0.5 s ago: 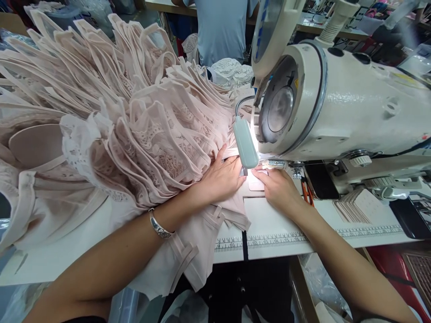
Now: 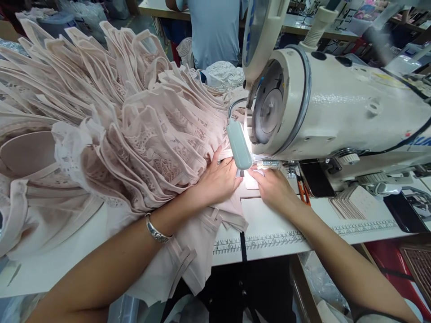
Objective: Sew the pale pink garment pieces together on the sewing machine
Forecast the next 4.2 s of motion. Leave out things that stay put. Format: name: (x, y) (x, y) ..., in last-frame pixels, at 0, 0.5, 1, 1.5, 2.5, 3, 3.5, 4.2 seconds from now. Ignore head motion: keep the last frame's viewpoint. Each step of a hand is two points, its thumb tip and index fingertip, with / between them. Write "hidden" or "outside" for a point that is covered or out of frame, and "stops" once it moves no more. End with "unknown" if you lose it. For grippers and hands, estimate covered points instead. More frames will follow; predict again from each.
pale pink lace bra: (162, 194) (162, 194) (162, 194) (162, 168) hidden hidden hidden hidden
pale pink lace bra: (194, 233) (194, 233) (194, 233) (158, 207) (147, 186) (149, 172) (161, 164) (159, 163)
small pink fabric tab: (365, 201) (365, 201) (365, 201) (365, 201) (364, 201) (380, 191) (273, 182) (271, 182)
left hand: (242, 175)/(240, 167) (242, 175)/(241, 165) (242, 173)/(239, 165) (212, 238)/(215, 238) (221, 198)/(223, 203) (215, 202)/(241, 196) (240, 187)/(241, 186) (241, 196)/(252, 189)
right hand: (262, 180)/(247, 171) (261, 179)/(247, 171) (261, 176)/(250, 174) (232, 197)/(225, 184) (352, 202)/(358, 205) (378, 195)/(371, 197) (265, 179)/(275, 177) (274, 189)/(273, 196)

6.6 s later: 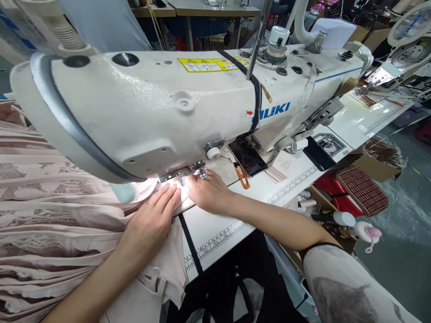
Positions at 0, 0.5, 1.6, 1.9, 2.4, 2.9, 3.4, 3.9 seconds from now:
pale pink lace bra: (67, 226) (53, 232) (46, 232) (38, 257) (68, 259) (68, 261) (68, 260) (75, 251)
small pink fabric tab: (187, 188) (187, 188) (188, 187) (189, 189) (189, 193) (188, 193) (184, 195) (194, 192)
left hand: (161, 210)/(180, 191) (162, 209)/(180, 192) (160, 210)/(179, 192) (171, 211)/(181, 195) (173, 214)/(187, 197) (174, 213)/(183, 193) (165, 208)/(177, 205) (182, 207)/(187, 190)
right hand: (192, 186)/(186, 182) (191, 187)/(189, 186) (194, 185)/(191, 184) (191, 184)/(190, 184) (186, 184)/(190, 189) (186, 184)/(189, 189) (185, 193)/(179, 190) (203, 184)/(184, 181)

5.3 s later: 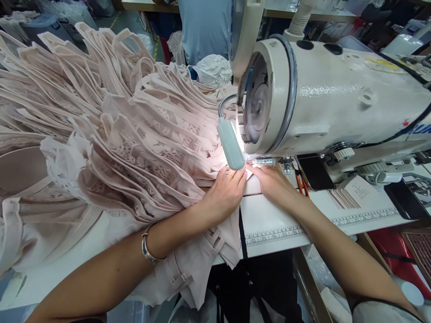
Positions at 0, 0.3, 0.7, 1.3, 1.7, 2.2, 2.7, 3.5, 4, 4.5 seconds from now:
pale pink lace bra: (152, 190) (150, 189) (151, 189) (149, 185) (145, 190) (146, 191) (146, 192) (150, 190) (155, 190) (161, 193)
left hand: (236, 182)/(246, 173) (237, 181)/(244, 174) (231, 174)/(233, 175) (234, 178)/(242, 179) (237, 182)/(236, 184) (237, 182)/(235, 185) (233, 182)/(234, 183) (232, 177)/(237, 173) (233, 173)/(235, 169) (230, 170)/(232, 178)
right hand: (258, 177)/(243, 175) (261, 177)/(245, 174) (260, 178)/(242, 176) (261, 176)/(245, 174) (259, 178)/(247, 181) (259, 180)/(244, 183) (258, 182)/(241, 185) (260, 179)/(241, 176) (261, 177)/(242, 169) unknown

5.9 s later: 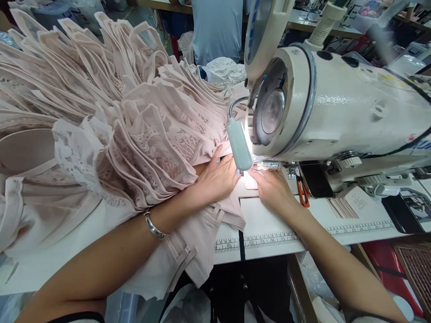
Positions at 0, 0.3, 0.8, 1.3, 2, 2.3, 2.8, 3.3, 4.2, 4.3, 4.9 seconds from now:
pale pink lace bra: (162, 189) (162, 190) (161, 189) (146, 179) (147, 156) hidden hidden hidden hidden hidden hidden
pale pink lace bra: (194, 230) (194, 230) (194, 230) (194, 230) (147, 195) (151, 185) (156, 173) (149, 162) (141, 176) (142, 170) (152, 162)
small pink fabric tab: (360, 199) (360, 199) (360, 199) (360, 199) (360, 199) (358, 200) (288, 202) (273, 185) stops
left hand: (237, 173)/(237, 167) (238, 173)/(238, 168) (238, 173)/(238, 167) (225, 160)/(229, 167) (198, 210)/(229, 199) (217, 198)/(221, 209) (227, 201)/(222, 204) (191, 273)/(179, 282) (222, 174)/(216, 181) (220, 182)/(222, 182) (232, 197)/(239, 189)
right hand: (260, 178)/(246, 172) (257, 178)/(245, 171) (256, 176)/(245, 173) (257, 172)/(249, 172) (278, 203)/(271, 196) (351, 202)/(355, 209) (307, 193)/(304, 195) (241, 210)/(233, 208) (248, 190)/(242, 195) (242, 204)/(238, 210) (250, 201)/(243, 203)

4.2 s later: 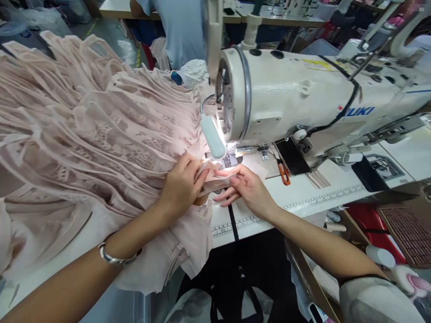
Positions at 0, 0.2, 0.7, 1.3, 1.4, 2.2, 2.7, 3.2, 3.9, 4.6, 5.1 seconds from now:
pale pink lace bra: (125, 175) (125, 170) (135, 164) (136, 173) (136, 174) (146, 188) (147, 189) (140, 180) (135, 171) stops
small pink fabric tab: (256, 170) (256, 170) (256, 170) (251, 170) (250, 170) (237, 173) (236, 173) (233, 174) (240, 173) stops
left hand: (205, 167)/(201, 174) (205, 174)/(207, 174) (219, 186)/(225, 179) (220, 176)/(228, 170) (224, 175)/(225, 176) (224, 183)/(235, 178) (224, 180)/(232, 171) (219, 178)/(224, 182) (226, 176)/(233, 167) (226, 173)/(232, 165) (224, 171)/(230, 165)
right hand: (229, 176)/(225, 182) (226, 190)/(224, 196) (237, 188)/(232, 191) (258, 176)/(255, 183) (258, 175)/(255, 181) (238, 166)/(238, 169) (238, 166)/(237, 170) (241, 172)/(228, 171) (246, 168)/(230, 164) (240, 166)/(229, 167) (239, 169)/(233, 170)

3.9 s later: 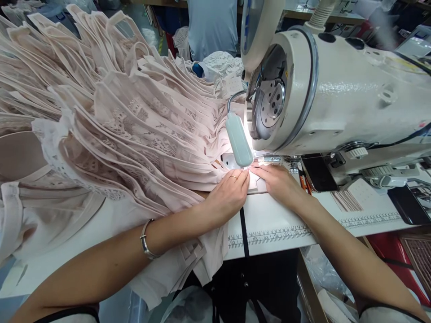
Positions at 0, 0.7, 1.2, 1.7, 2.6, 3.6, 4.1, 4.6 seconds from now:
pale pink lace bra: (148, 166) (147, 164) (146, 164) (142, 165) (141, 175) (144, 172) (142, 171) (145, 173)
small pink fabric tab: (257, 181) (255, 181) (255, 182) (249, 181) stops
left hand: (242, 184)/(250, 174) (242, 180)/(249, 171) (240, 177)/(246, 170) (228, 170)/(233, 172) (235, 179)/(237, 183) (228, 182)/(241, 180) (224, 179)/(239, 180) (231, 171)/(243, 172)
right hand: (263, 176)/(245, 169) (258, 173)/(245, 172) (256, 176)/(248, 176) (264, 177)/(248, 175) (265, 177)/(251, 179) (261, 182)/(246, 186) (264, 180)/(246, 180) (264, 178)/(246, 173)

